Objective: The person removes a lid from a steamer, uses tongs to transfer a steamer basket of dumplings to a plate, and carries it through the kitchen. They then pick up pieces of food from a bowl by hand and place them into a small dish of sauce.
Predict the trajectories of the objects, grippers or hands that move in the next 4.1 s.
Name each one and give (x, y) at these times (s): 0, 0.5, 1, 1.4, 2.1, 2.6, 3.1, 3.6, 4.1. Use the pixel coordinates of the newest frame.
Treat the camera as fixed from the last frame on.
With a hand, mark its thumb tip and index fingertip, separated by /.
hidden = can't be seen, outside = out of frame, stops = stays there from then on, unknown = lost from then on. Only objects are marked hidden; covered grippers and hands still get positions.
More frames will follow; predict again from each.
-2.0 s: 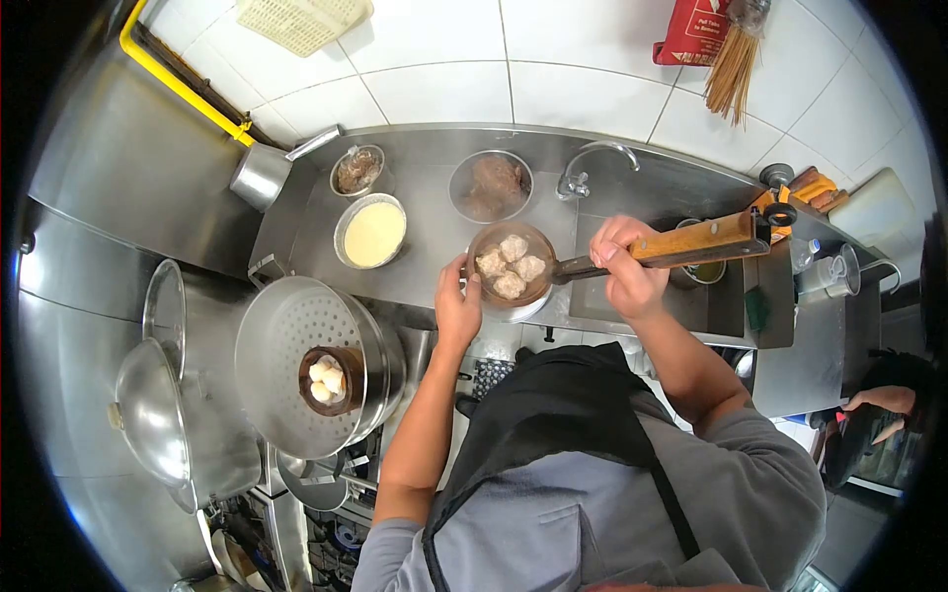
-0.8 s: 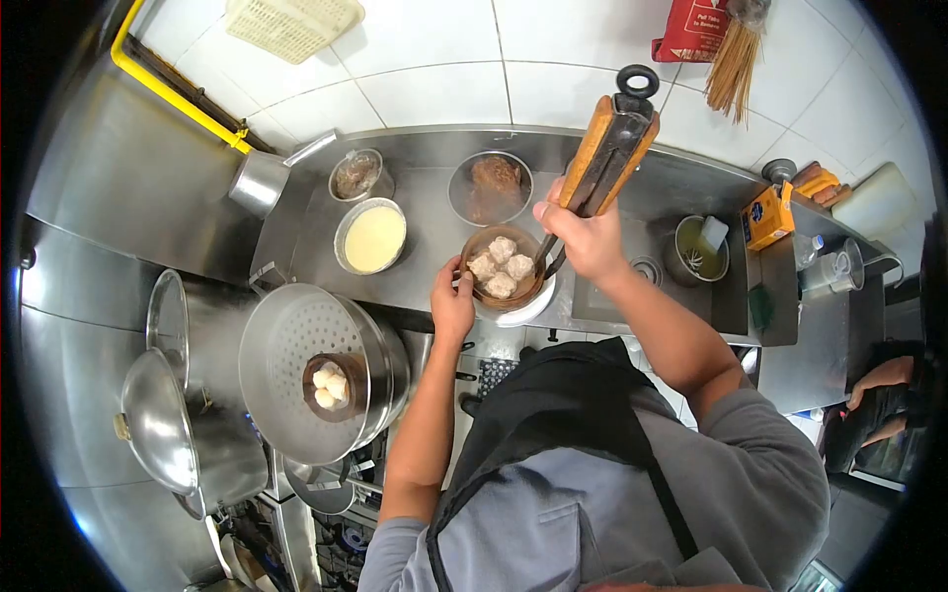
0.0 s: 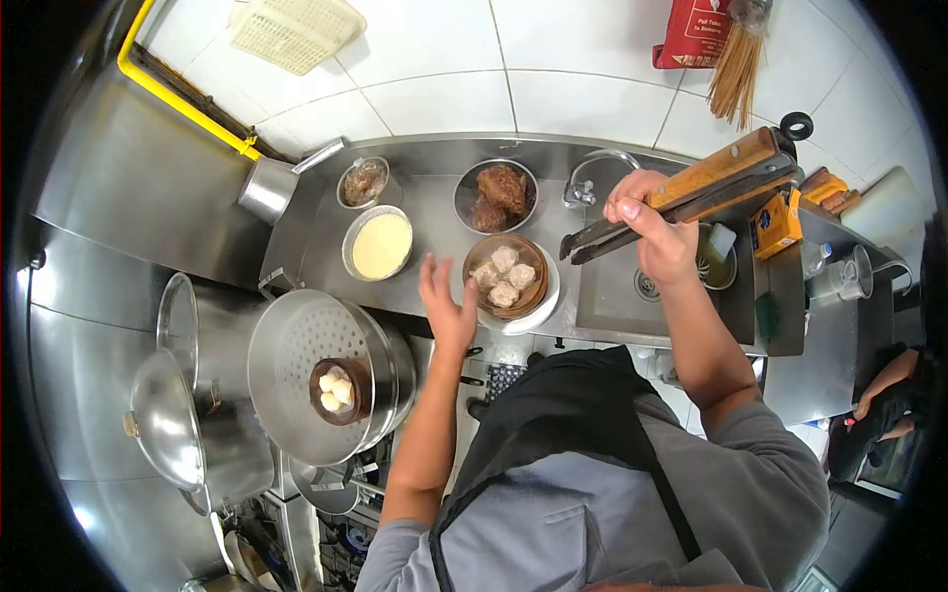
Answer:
wooden-handled metal tongs: (689, 195) (699, 199) (682, 210) (649, 207) (378, 391) (375, 446) (376, 458) (366, 469) (365, 468)
bamboo basket of four siu mai: (505, 275) (505, 275) (510, 275) (511, 277) (484, 286) (491, 285) (491, 288) (507, 275) (507, 274)
left hand: (479, 284)/(451, 256) (495, 263)/(442, 225) (514, 267)/(464, 216) (499, 269)/(461, 223) (415, 380)/(362, 352) (403, 438)/(366, 428) (402, 453)/(366, 439) (392, 463)/(354, 450) (391, 463)/(352, 449)
right hand: (624, 207)/(626, 214) (640, 208)/(640, 215) (620, 229)/(620, 233) (587, 237)/(586, 236) (438, 400)/(420, 362) (521, 320)/(517, 279) (515, 319)/(515, 282) (502, 253)/(512, 223) (502, 253)/(512, 217)

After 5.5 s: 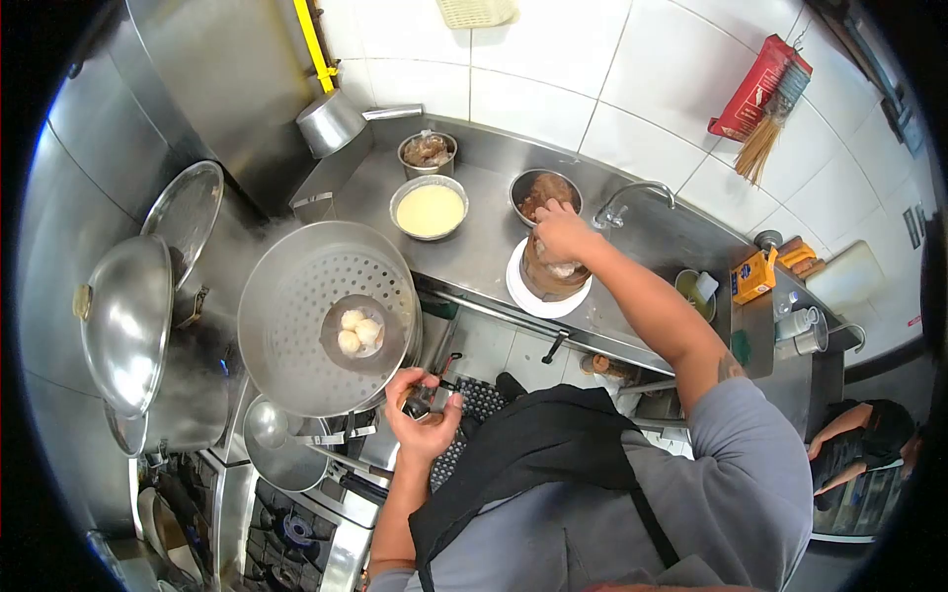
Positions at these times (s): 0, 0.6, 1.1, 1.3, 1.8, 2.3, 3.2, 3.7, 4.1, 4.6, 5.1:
wooden-handled metal tongs: (424, 398) (503, 291) (392, 260) (347, 263) (503, 161) (697, 158) (761, 149) (758, 157) (630, 174) (398, 229) (384, 221)
dark bamboo basket of dumplings: (360, 333) (360, 333) (360, 333) (357, 336) (372, 280) (565, 240) (570, 242) (574, 241) (569, 254) stops
left hand: (458, 396)/(418, 371) (465, 393)/(392, 341) (313, 475)/(303, 469) (312, 474)/(303, 467) (317, 413)/(301, 400) (533, 250)/(520, 239) (570, 259)/(560, 229) (571, 253)/(558, 220) (526, 307)/(510, 289) (401, 496)/(392, 493) (378, 538)/(368, 536)
right hand: (547, 256)/(546, 238) (462, 322)/(453, 311) (358, 291)/(360, 287) (320, 294)/(334, 299) (422, 175)/(435, 208) (652, 149)/(658, 177) (738, 134)/(728, 133) (731, 145)/(724, 144) (611, 166)/(595, 158) (376, 254)/(375, 256) (360, 236)/(356, 245)

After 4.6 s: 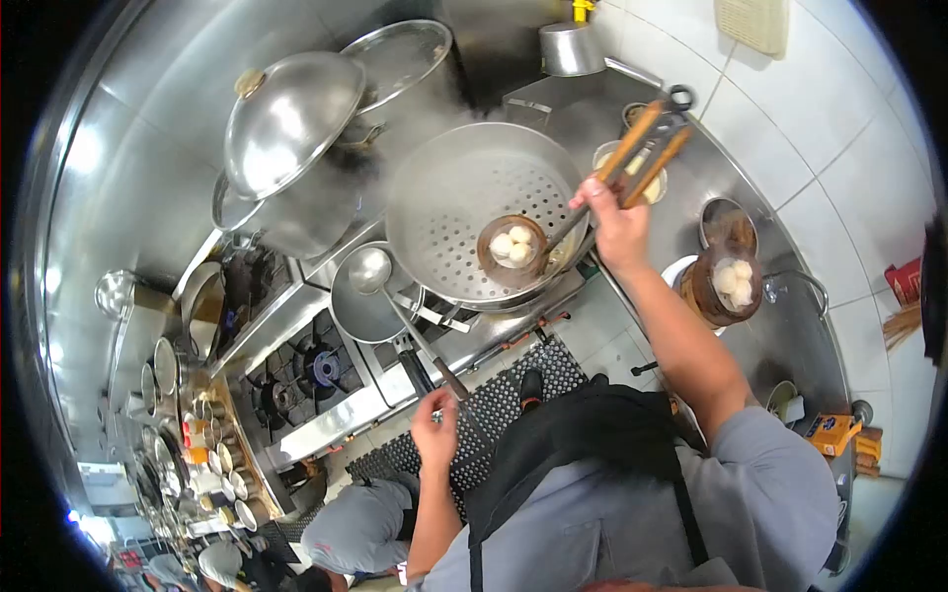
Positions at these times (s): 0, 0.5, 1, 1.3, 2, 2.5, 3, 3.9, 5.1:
wooden-handled metal tongs: (622, 175) (627, 158) (564, 179) (575, 163) (749, 184) (880, 229) (881, 254) (908, 317) (605, 343)
light bamboo basket of three dumplings: (512, 249) (512, 249) (511, 249) (511, 240) (729, 203) (768, 243) (755, 275) (737, 272) (743, 275)
domed steel steamer lid: (292, 123) (292, 123) (292, 123) (292, 123) (292, 123) (292, 123) (292, 123) (292, 123) (329, 128)
left hand: (451, 400)/(445, 392) (402, 421)/(395, 414) (399, 445)/(390, 437) (399, 432)/(385, 423) (662, 218)/(647, 195) (731, 234)/(723, 222) (720, 267)/(711, 255) (719, 269)/(706, 253) (273, 77)/(274, 72)
right hand: (592, 183)/(587, 184) (591, 158)/(581, 164) (538, 168)/(543, 180) (554, 141)/(551, 147) (881, 144)/(874, 134) (890, 177)/(885, 203) (876, 222)/(869, 244) (922, 300)/(911, 285) (604, 352)/(611, 329)

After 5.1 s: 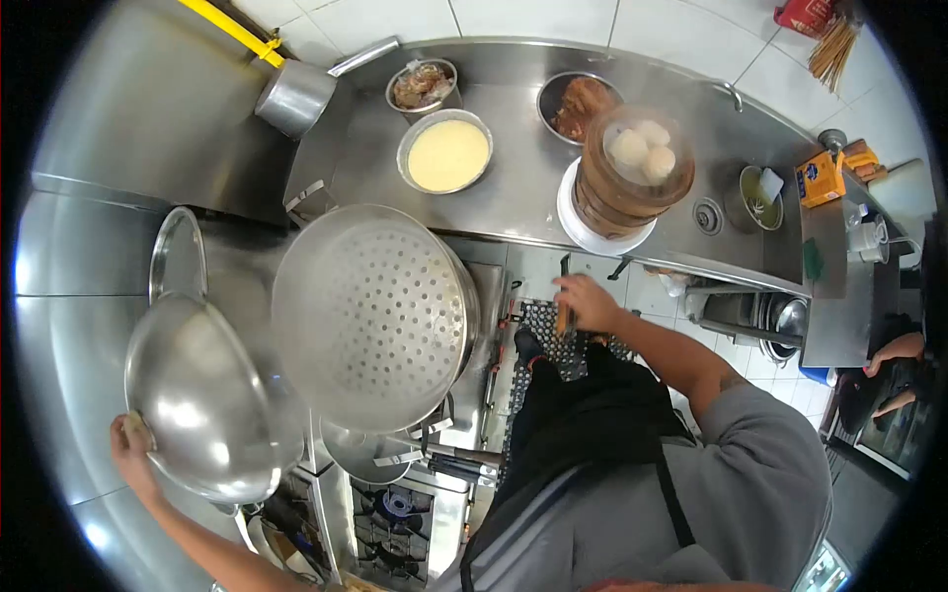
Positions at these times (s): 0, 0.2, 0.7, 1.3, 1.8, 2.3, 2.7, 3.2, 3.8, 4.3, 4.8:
wooden-handled metal tongs: (564, 300) (560, 290) (576, 325) hidden hidden (579, 279) stops
domed steel steamer lid: (200, 397) (262, 375) (355, 318) stops
left hand: (131, 423)/(128, 414) (178, 441)/(159, 419) (291, 333)/(271, 314) (295, 328)/(282, 308) (459, 339)/(448, 327) (500, 352)/(505, 349) (497, 349)/(501, 346) (497, 348)/(502, 346) (613, 305)/(614, 302) (735, 123)/(732, 121) (702, 226)/(696, 223)
right hand: (570, 321)/(558, 299) (568, 311)/(557, 288) (592, 323)/(584, 313) (581, 269)/(582, 249) (589, 277)/(595, 259) (705, 307)/(698, 283) (728, 321)/(722, 301) (725, 317)/(721, 299) (679, 125)/(679, 115) (722, 148)/(723, 150) (696, 181)/(701, 185)

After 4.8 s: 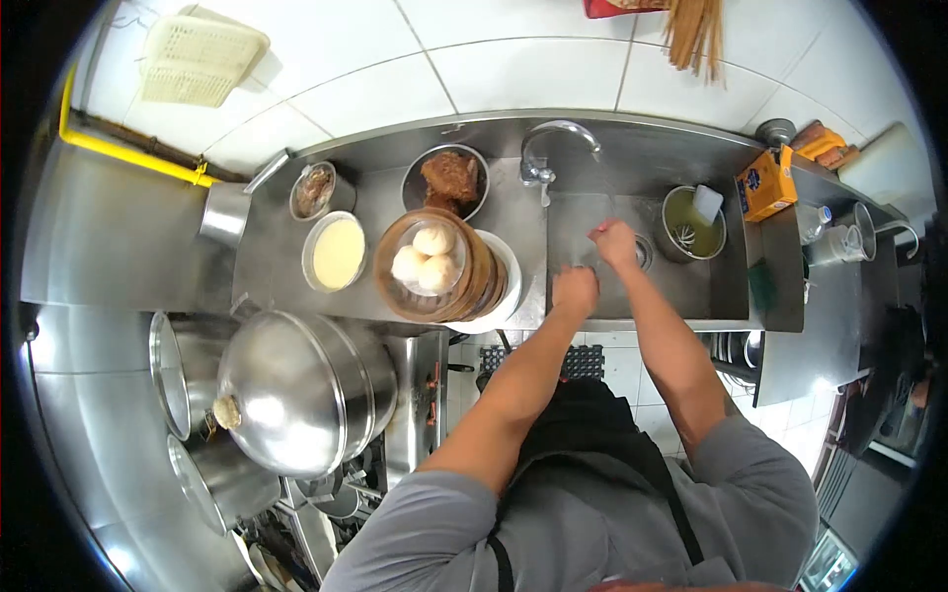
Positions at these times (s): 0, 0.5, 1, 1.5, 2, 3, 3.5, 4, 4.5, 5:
bamboo basket of four siu mai: (486, 280) (486, 280) (486, 280) (486, 280) (486, 280) (481, 294) (476, 297) (473, 308) hidden hidden
dark bamboo basket of dumplings: (472, 277) (472, 277) (472, 277) (472, 277) (472, 277) (469, 293) (466, 292) (461, 301) hidden hidden
light bamboo basket of three dumplings: (425, 265) (425, 265) (425, 265) (425, 265) (425, 265) (436, 259) (444, 256) (436, 267) (532, 328) (736, 472)
bamboo steamer basket: (499, 281) (499, 281) (499, 281) (499, 281) (499, 281) (492, 295) (485, 300) (484, 313) hidden hidden
white plate: (501, 293) (501, 293) (496, 297) (496, 295) (492, 300) (495, 300) (485, 302) (482, 315) (526, 348) (629, 405)
left hand: (593, 283)/(587, 279) (467, 351)/(458, 346) (452, 309)/(445, 320) (450, 311)/(447, 320) (446, 310)/(447, 314) (446, 308)/(445, 317) (438, 312)/(439, 306) (438, 329)/(437, 302) (493, 343)/(499, 306) (629, 406)/(654, 375)
right hand: (589, 230)/(599, 232) (569, 212)/(574, 207) (492, 213)/(489, 204) (478, 211)/(473, 216) (470, 220)/(467, 225) (474, 200)/(455, 211) (484, 201)/(456, 215) (473, 209)/(450, 227) (631, 255)/(562, 251) (800, 484)/(781, 422)

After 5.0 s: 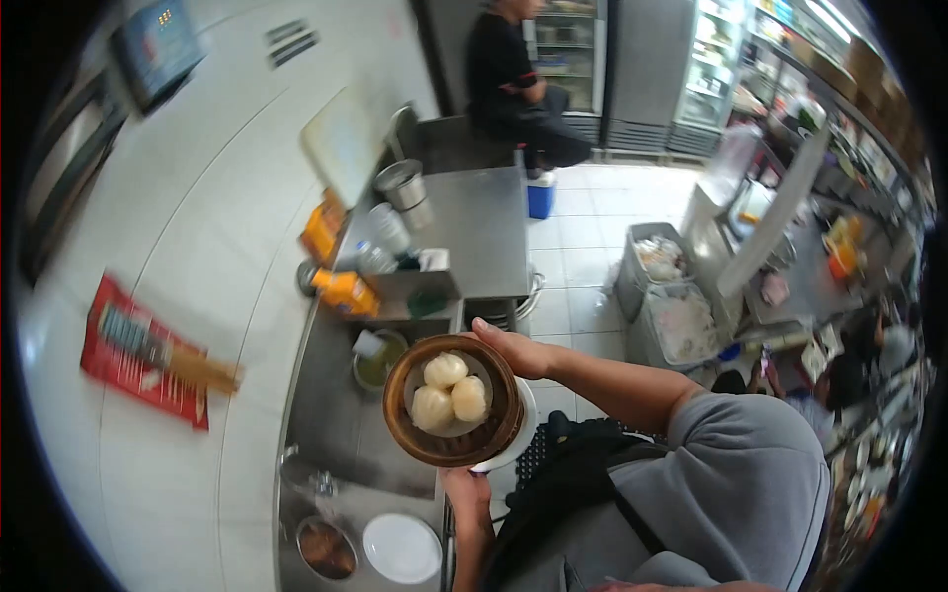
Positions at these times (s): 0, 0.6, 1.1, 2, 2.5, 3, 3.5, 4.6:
bamboo basket of four siu mai: hidden (607, 254) (639, 180) hidden hidden hidden hidden hidden
dark bamboo basket of dumplings: hidden (604, 240) (638, 169) hidden hidden hidden hidden hidden
light bamboo basket of three dumplings: (450, 400) (583, 203) (629, 140) (639, 92) (664, 85) (697, 84) (730, 92) (790, 115)
bamboo steamer basket: hidden (618, 263) (644, 185) hidden hidden hidden hidden hidden
white plate: (510, 432) (597, 285) (635, 203) (636, 133) (655, 118) (691, 111) (713, 112) (781, 131)
left hand: (471, 454)/(451, 432) (575, 280)/(576, 272) (616, 189)/(617, 184) (619, 112)/(623, 118) (648, 103)/(652, 107) (683, 97)/(685, 101) (711, 107)/(718, 111) (780, 122)/(782, 128)
right hand: (473, 318)/(436, 347) (650, 171)/(621, 175) (670, 124)/(655, 126) (665, 76)/(657, 83) (685, 76)/(681, 82) (713, 76)/(711, 83) (740, 85)/(742, 93) (799, 115)/(799, 120)

